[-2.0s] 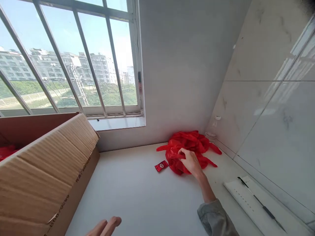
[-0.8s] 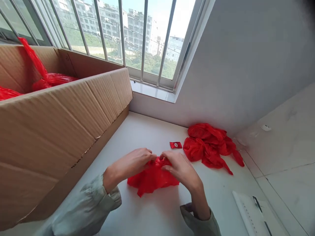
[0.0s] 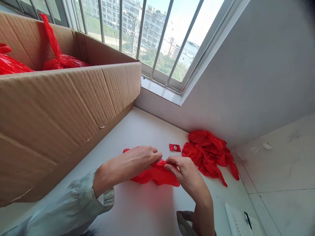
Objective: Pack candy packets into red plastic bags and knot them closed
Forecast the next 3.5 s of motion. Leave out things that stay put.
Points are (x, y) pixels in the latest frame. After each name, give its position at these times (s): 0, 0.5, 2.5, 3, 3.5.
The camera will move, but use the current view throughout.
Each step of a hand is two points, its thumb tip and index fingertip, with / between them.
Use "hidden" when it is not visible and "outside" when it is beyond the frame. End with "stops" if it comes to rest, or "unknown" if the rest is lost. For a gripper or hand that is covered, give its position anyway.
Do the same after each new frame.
red plastic bag: (155, 174) (163, 170) (154, 181) (155, 189) (160, 178)
left hand: (151, 163)/(152, 170) (142, 162)/(141, 170) unknown
right hand: (167, 164)/(169, 173) (189, 158)/(188, 161) (169, 194)/(160, 153) (167, 193)/(154, 166) (177, 178)/(179, 155)

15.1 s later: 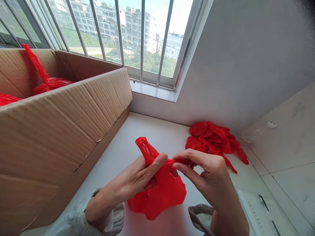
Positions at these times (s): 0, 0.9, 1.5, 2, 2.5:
red plastic bag: (158, 188) (156, 186) (157, 188) (169, 162) (168, 161)
left hand: (168, 154)/(163, 180) (156, 155)/(149, 163) (160, 156)/(155, 164) (142, 156)/(140, 162) (139, 157)/(136, 164)
right hand: (174, 164)/(171, 162) (156, 174)/(153, 143) (169, 151)/(174, 163) (193, 140)/(198, 149) (190, 134)/(193, 144)

